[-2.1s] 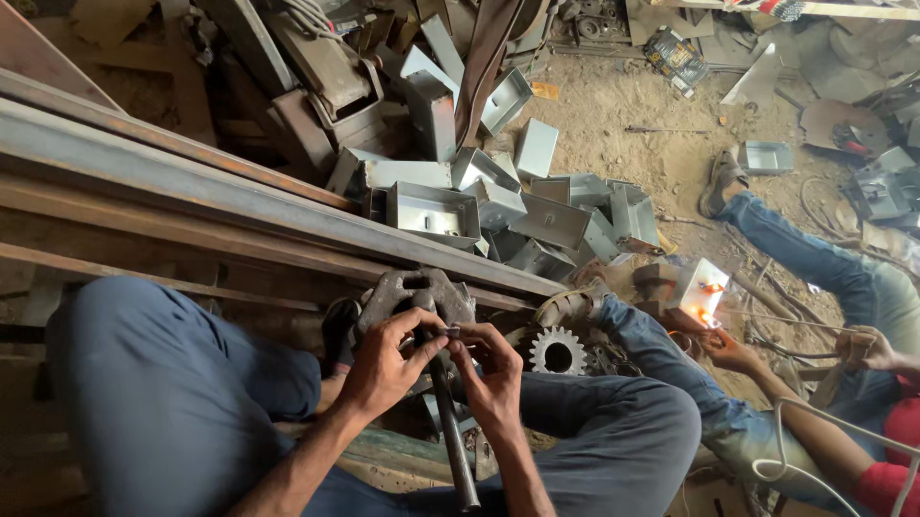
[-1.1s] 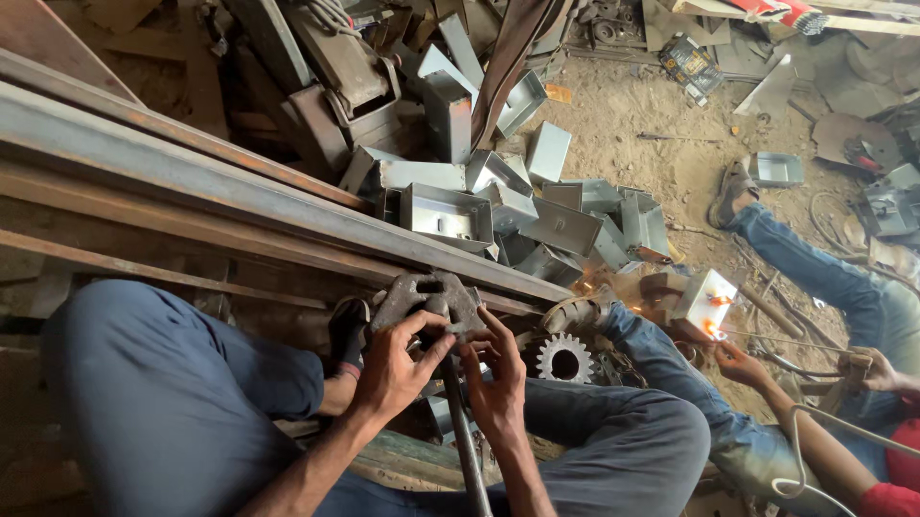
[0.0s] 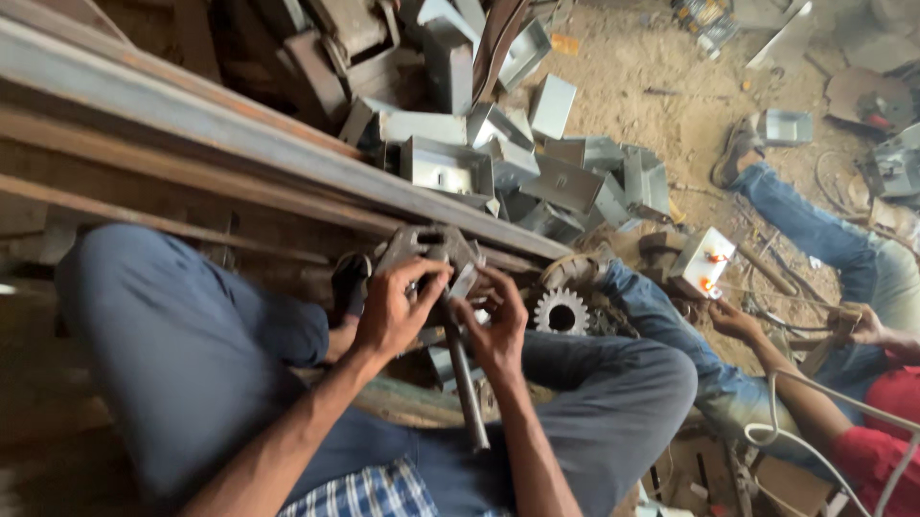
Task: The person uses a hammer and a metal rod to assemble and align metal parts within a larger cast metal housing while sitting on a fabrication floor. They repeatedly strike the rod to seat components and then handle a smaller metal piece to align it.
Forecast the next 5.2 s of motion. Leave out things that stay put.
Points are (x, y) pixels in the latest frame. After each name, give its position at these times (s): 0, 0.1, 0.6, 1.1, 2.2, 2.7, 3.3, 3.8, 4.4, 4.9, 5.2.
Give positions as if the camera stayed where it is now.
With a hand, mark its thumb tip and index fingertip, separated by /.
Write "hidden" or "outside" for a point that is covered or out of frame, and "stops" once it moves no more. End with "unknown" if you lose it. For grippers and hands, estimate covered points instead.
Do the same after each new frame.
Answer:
ball-peen hammer with steel handle: (457, 349) (457, 349) (457, 349) (457, 349) (505, 314) (509, 310) (505, 331) (531, 360) (549, 371) (479, 361) (449, 348)
left hand: (447, 274)/(446, 268) (437, 271)/(440, 265) (408, 244)/(413, 242) (404, 240)/(409, 238) (426, 266)/(413, 267) (426, 267)/(414, 268) (424, 265)/(417, 260) (438, 288)/(458, 263) (397, 269)/(425, 236) (397, 292)/(424, 275) (399, 285)/(413, 256)
right hand: (452, 302)/(478, 265) (467, 296)/(494, 264) (470, 287)/(477, 251) (484, 290)/(484, 265) (499, 316)/(501, 266) (502, 314)/(506, 265) (497, 333)/(496, 280) (529, 349)/(537, 300) (551, 359)/(562, 313) (478, 367)/(480, 311) (447, 354)/(453, 296)

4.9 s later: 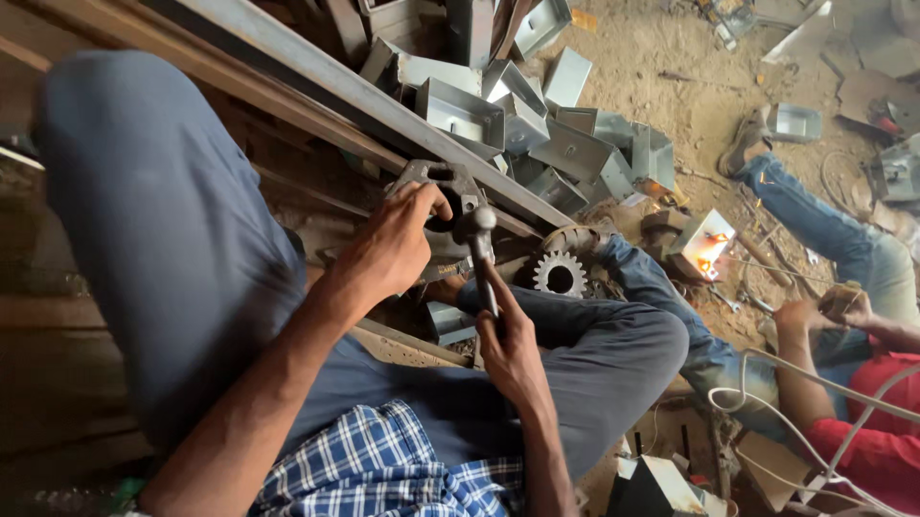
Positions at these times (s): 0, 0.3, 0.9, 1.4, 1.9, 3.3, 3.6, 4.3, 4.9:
ball-peen hammer with steel handle: (489, 302) (460, 287) (448, 286) stops
small metal plate with hole: (478, 216) (478, 216) (480, 218) (482, 209) (504, 221) (480, 210) (481, 219) (476, 220) (471, 214)
left hand: (413, 227)/(443, 212) (417, 218)/(436, 189) (404, 208)/(425, 188) (434, 204)/(450, 190) (469, 210)/(491, 201) (399, 174)/(417, 169) (395, 172)/(414, 166) (409, 185)/(427, 181) (409, 185)/(424, 182)
right hand: (483, 313)/(491, 259) (454, 296)/(465, 241) (472, 219)/(485, 209) (475, 222)/(492, 206) (513, 227)/(518, 215) (463, 209)/(474, 189) (466, 213)/(477, 190) (460, 223)/(473, 210) (471, 224)/(491, 204)

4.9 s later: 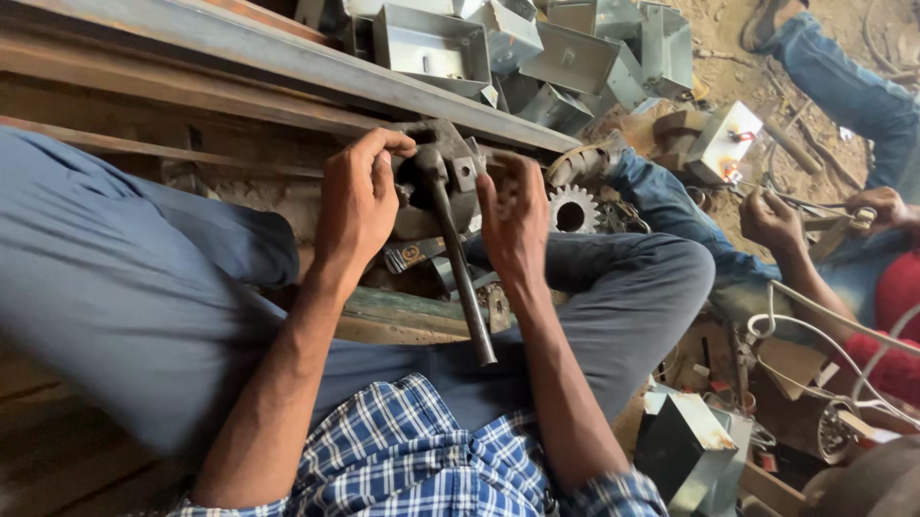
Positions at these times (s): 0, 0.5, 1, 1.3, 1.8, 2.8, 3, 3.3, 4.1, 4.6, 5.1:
ball-peen hammer with steel handle: (456, 256) (478, 257) (499, 240) (500, 242) (465, 243) (463, 275) stops
small metal plate with hole: (464, 174) (464, 174) (464, 174) (464, 174) (464, 174) (534, 164) hidden hidden hidden hidden hidden
small metal plate with hole and rivet: hidden hidden hidden hidden hidden hidden (405, 173) (435, 188) (464, 184) (452, 190) (455, 190)
left hand: (391, 150)/(408, 143) (382, 141)/(403, 133) (419, 198)/(396, 176) (414, 203)/(391, 183) (388, 166)/(381, 137) (414, 177)/(433, 151) (404, 176)/(418, 144) (449, 200)/(442, 169) (468, 187)/(466, 174) (454, 191)/(449, 181) (455, 198)/(455, 185)
right hand: (471, 179)/(490, 152) (458, 254)/(463, 193) (492, 232)/(502, 173) (483, 242)/(487, 185) (451, 244)/(453, 190) (523, 163)/(537, 150) (763, 225)/(770, 222) (672, 288)/(677, 284) (579, 182)/(571, 160) (463, 202)/(463, 188) (463, 192)/(467, 174)

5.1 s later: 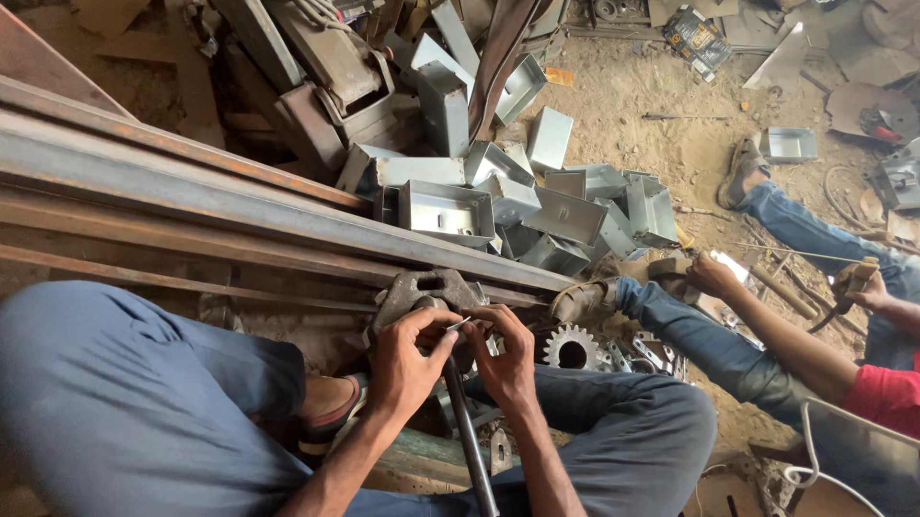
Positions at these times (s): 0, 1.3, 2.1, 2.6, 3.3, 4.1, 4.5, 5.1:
small metal plate with hole and rivet: (457, 325) (447, 315) (449, 318) (455, 328) (456, 328) (457, 318) (425, 307) (408, 302)
left hand: (457, 333)/(457, 321) (454, 327)/(451, 301) (451, 327)/(447, 311) (459, 338)/(457, 324) (460, 338)/(457, 322) (455, 328)/(451, 311) (429, 311)/(423, 293) (404, 309)/(381, 290)
right hand: (465, 325)/(468, 309) (449, 345)/(457, 328) (458, 333)/(461, 322) (467, 327)/(474, 324) (466, 326)/(472, 315) (464, 328)/(471, 309) (443, 348)/(460, 308) (451, 355)/(465, 319)

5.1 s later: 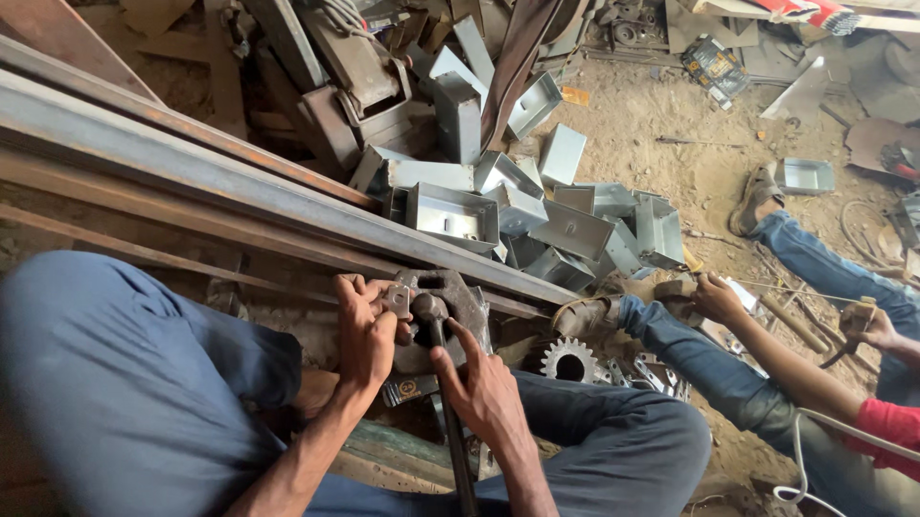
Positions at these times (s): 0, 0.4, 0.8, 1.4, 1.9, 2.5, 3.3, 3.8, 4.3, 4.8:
ball-peen hammer with steel handle: (448, 402) (459, 400) (489, 391) (563, 363) (556, 364) (535, 363) (529, 317) (486, 344) (517, 333) (491, 349)
small metal plate with hole and rivet: (398, 300) (401, 287) (412, 289) (440, 302) (449, 309) (454, 305) (463, 294) stops
left hand: (394, 307)/(373, 287) (414, 306)/(396, 259) (426, 305)/(421, 276) (445, 303)/(436, 289) (447, 303)/(443, 292) (453, 298)/(445, 285) (458, 353)/(405, 256) (458, 357)/(405, 259) (457, 358)/(407, 259) (457, 353)/(428, 265)
right hand: (436, 354)/(453, 320) (437, 370)/(454, 319) (457, 366)/(486, 310) (544, 332)/(595, 294) (538, 334)/(582, 292) (529, 337)/(556, 292) (529, 322)/(545, 275) (486, 345)/(474, 294) (510, 329)/(513, 281) (490, 339)/(487, 287)

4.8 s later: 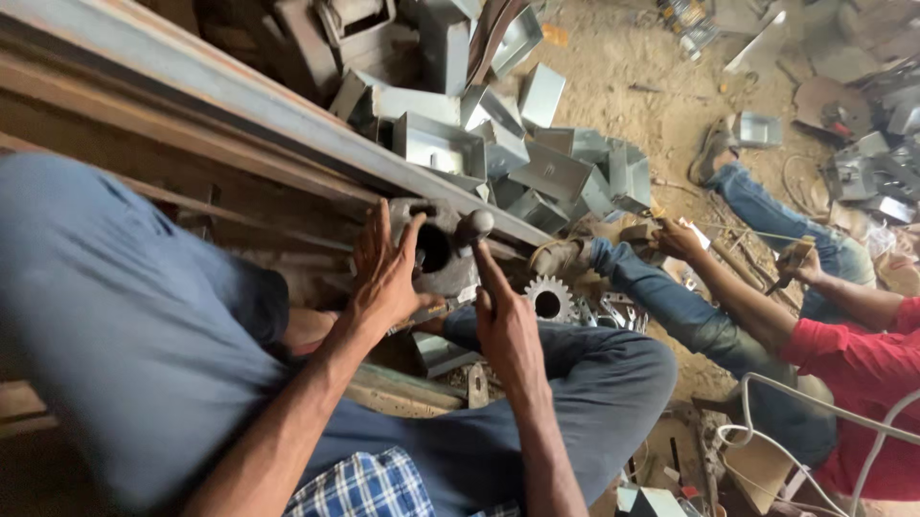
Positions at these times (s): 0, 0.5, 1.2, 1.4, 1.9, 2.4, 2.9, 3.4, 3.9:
ball-peen hammer with steel handle: (489, 302) (499, 295) (511, 298) (492, 292) (482, 288) (487, 294) (492, 301) (451, 314) (448, 318)
left hand: (441, 306)/(419, 213) (464, 303)/(456, 222) (415, 229)/(374, 195) (405, 225)/(368, 199) (408, 225)/(370, 198) (407, 226)/(374, 197) (395, 228)/(378, 200) (392, 206)/(382, 194) (432, 234)/(416, 225)
right hand: (481, 293)/(483, 239) (486, 286)/(510, 238) (491, 265)/(512, 248) (473, 258)/(486, 240) (455, 261)/(469, 252) (460, 262)/(475, 254) (456, 277)/(479, 267) (434, 302)/(448, 263) (448, 270)/(476, 241)

